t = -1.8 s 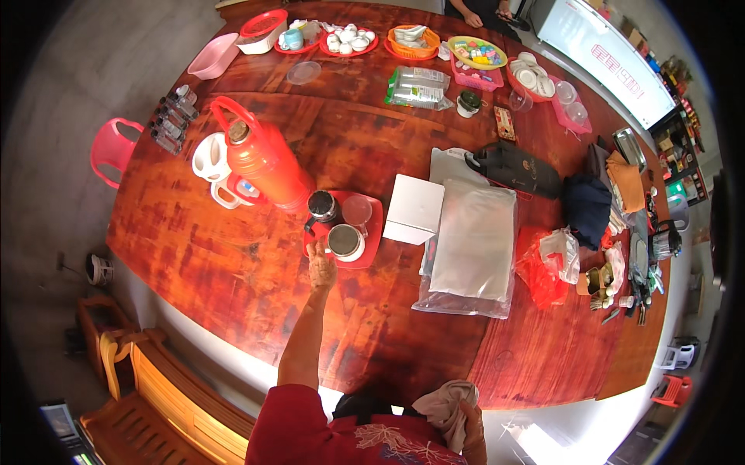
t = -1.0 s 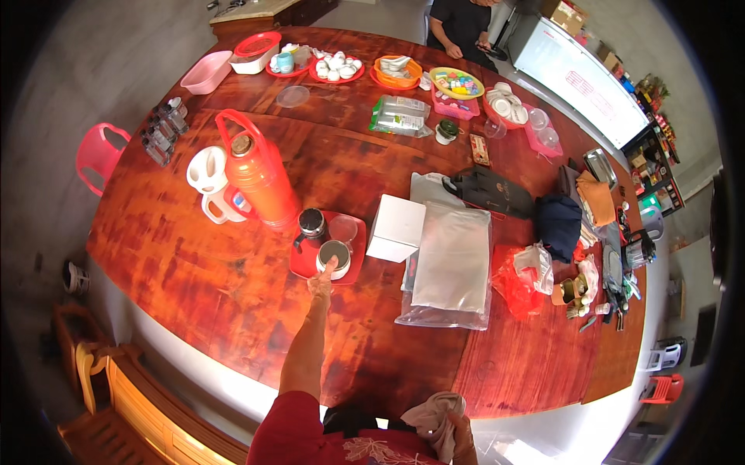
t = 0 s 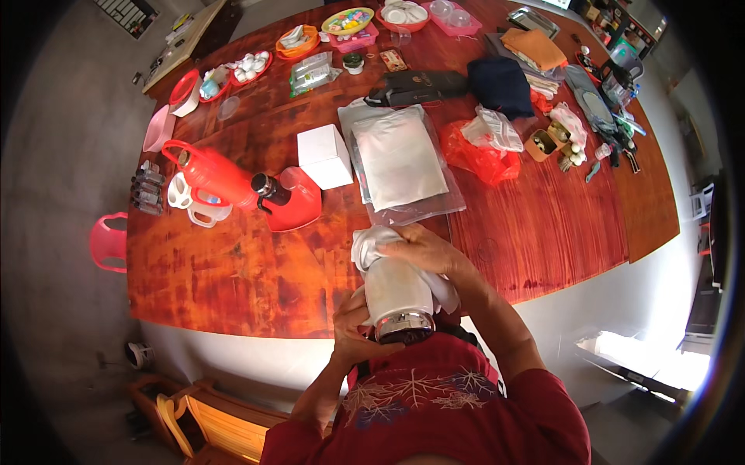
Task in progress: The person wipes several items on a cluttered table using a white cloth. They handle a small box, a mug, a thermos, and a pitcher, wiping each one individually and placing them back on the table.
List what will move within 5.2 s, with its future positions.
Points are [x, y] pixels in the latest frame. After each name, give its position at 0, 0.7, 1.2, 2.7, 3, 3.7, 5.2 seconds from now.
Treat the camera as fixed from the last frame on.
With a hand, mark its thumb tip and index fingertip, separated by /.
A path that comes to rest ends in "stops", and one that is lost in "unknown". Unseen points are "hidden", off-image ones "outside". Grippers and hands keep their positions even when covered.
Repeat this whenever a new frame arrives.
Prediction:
white cloth: [375, 246] [392, 303] [406, 245] [410, 289] [393, 313] [412, 327] [437, 317]
white mug with steel lid: [398, 298] [426, 325] [374, 265] [410, 323] [416, 342] [428, 361] [416, 347]
left hand: [400, 340]/[393, 304] [420, 354]/[411, 320] [369, 282]/[379, 263] [405, 315]/[388, 270] [415, 343]/[406, 291] [415, 381]/[422, 332] [420, 380]/[389, 312]
right hand: [384, 258]/[371, 249] [401, 306]/[398, 304] [409, 271]/[406, 232] [419, 329]/[400, 310] [415, 340]/[390, 319] [431, 350]/[414, 337] [425, 299]/[397, 311]

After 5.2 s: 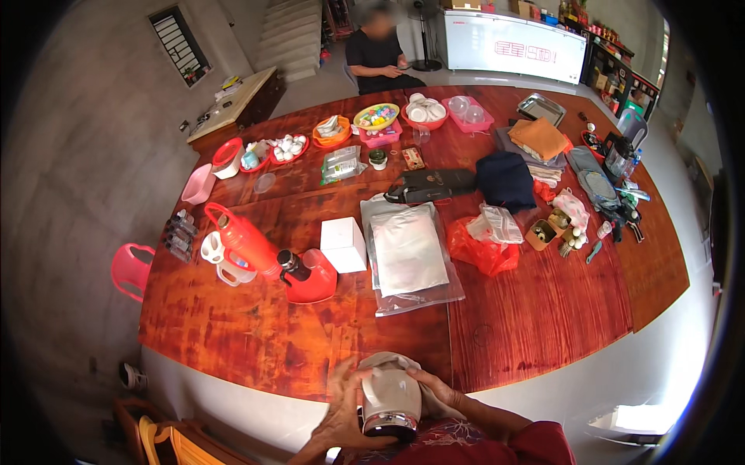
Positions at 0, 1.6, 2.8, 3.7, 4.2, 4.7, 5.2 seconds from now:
white cloth: [417, 384] [391, 372] [420, 341] stops
white mug with steel lid: [390, 401] [372, 312] [386, 356] [420, 352] [463, 348] [494, 339] [490, 316]
left hand: [392, 432]/[370, 370] [371, 314]/[375, 325] [387, 376]/[383, 372] [414, 374]/[400, 371] [453, 367]/[446, 361] [488, 358]/[477, 356] [453, 351]/[441, 331]
right hand: [406, 367]/[383, 376] [386, 330]/[374, 339] [378, 374]/[366, 346] [413, 368]/[414, 333] [465, 363]/[468, 333] [492, 353]/[513, 318] [483, 325]/[499, 303]

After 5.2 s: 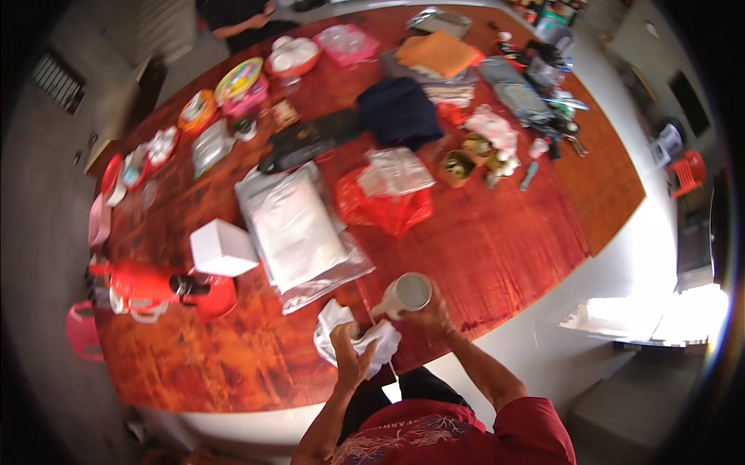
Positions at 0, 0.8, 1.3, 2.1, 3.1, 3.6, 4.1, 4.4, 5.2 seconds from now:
white cloth: [353, 337] [353, 337] [353, 337] [353, 337] [240, 315] [253, 301] [250, 367] [332, 371] [325, 334]
white mug with steel lid: [407, 295] [319, 292] [223, 307] [209, 304] stops
black thermos mug: [189, 286] [189, 286] [189, 286] [189, 286] [189, 286] [189, 286] [189, 286] [189, 286] [172, 307]
left hand: [375, 343]/[354, 326] [322, 365]/[303, 355] [287, 380]/[275, 376] [276, 384]/[270, 381] [281, 379]/[276, 375] [276, 391]/[274, 390] [252, 390]/[250, 391] [233, 365]/[222, 363] [183, 324]/[185, 328]
right hand: [399, 313]/[414, 279] [315, 310]/[325, 274] [222, 321]/[226, 288] [208, 311]/[211, 291] [260, 317]/[245, 303] [267, 300]/[256, 288] [262, 394]/[258, 393] [333, 387]/[334, 388] [326, 346]/[320, 332]

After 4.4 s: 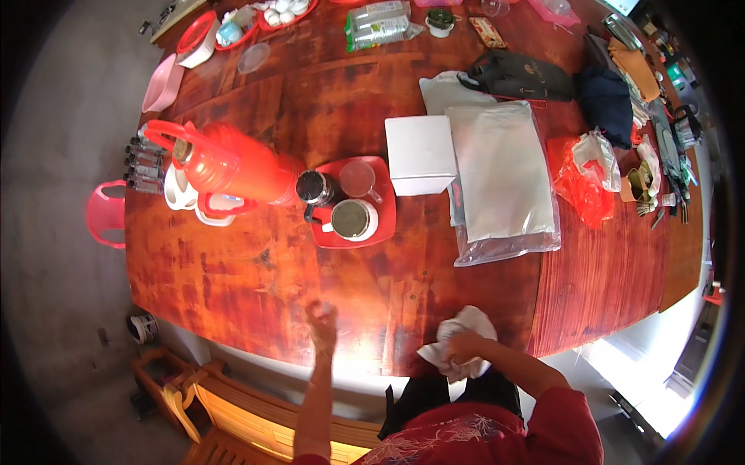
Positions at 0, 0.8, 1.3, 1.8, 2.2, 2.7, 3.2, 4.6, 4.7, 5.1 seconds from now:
white cloth: [463, 339] [480, 298] [471, 321] [579, 394] [575, 403] [624, 435] [636, 406] outside outside outside
black thermos mug: [318, 189] [283, 214] [409, 323] [562, 402] [579, 425] [593, 382] [612, 404] outside outside outside
left hand: [336, 308]/[318, 300] [284, 240]/[284, 246] [405, 336]/[392, 343] [531, 395]/[533, 381] [544, 420]/[540, 414] [556, 386]/[548, 381] [563, 405]/[547, 404] outside/[395, 438] outside/[388, 449] outside/[369, 459]
right hand: [452, 355]/[449, 356] [465, 309]/[467, 291] [483, 322]/[485, 301] [551, 384]/[536, 374] [555, 395]/[539, 386] [615, 404]/[642, 359] [612, 397]/[617, 366] [435, 462]/[422, 449] outside/[408, 464] outside

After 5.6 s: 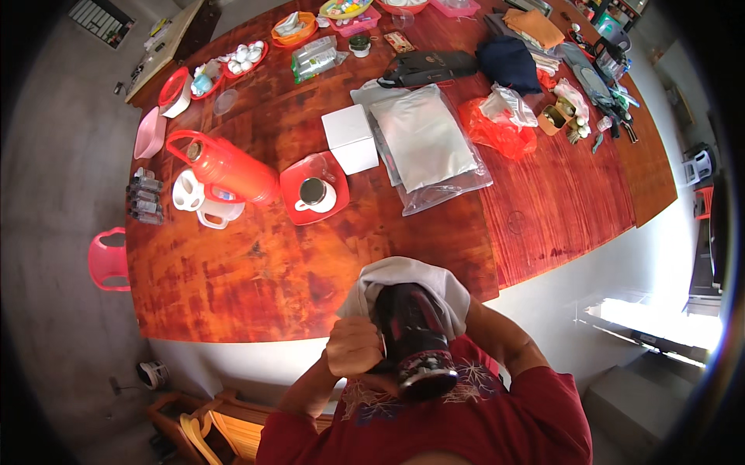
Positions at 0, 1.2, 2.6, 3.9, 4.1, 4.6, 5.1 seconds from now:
white cloth: [413, 285] [316, 300] [414, 293] [428, 288] [435, 263] [353, 244] [387, 257]
black thermos mug: [414, 339] [274, 254] [289, 179] stops
clear plastic cup with handle: [318, 169] [318, 169] [318, 169] [305, 152] [290, 138] [319, 185] [361, 250]
left hand: [390, 368]/[371, 352] [283, 276]/[305, 259] [292, 192]/[294, 194] [312, 164]/[291, 138] [304, 155]/[274, 134] [376, 261]/[358, 229] [379, 265]/[357, 236]
right hand: [395, 319]/[377, 300] [316, 295]/[308, 269] [418, 298]/[419, 286] [425, 300]/[435, 280] [438, 263]/[441, 257] [364, 228]/[363, 207] [390, 229]/[384, 221]

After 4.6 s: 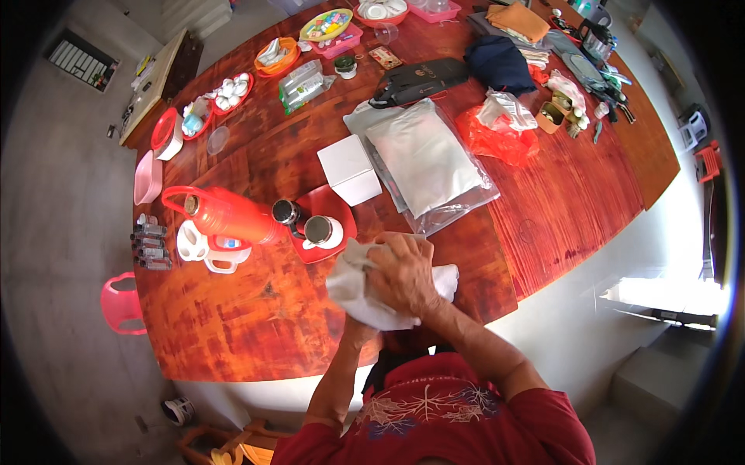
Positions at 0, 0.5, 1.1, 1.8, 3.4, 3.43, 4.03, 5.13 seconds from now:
white cloth: [367, 291] [403, 297] [372, 342] [414, 319] [354, 355] [354, 358] [412, 324] [442, 314]
clear plastic cup with handle: [324, 230] [375, 295] [383, 314] [393, 338] [390, 293] [387, 295] [379, 338] [414, 314]
left hand: [391, 300]/[370, 269] [395, 307]/[370, 279] [375, 342]/[365, 312] [386, 356]/[387, 315] [340, 327]/[350, 303] [340, 327]/[348, 304] [355, 322]/[361, 337] [397, 304]/[395, 300]
right hand: [375, 272]/[372, 252] [402, 272]/[395, 261] [368, 342]/[356, 336] [406, 285]/[402, 273] [368, 362]/[353, 356] [367, 360]/[354, 354] [395, 310]/[387, 291] [452, 302]/[437, 290]

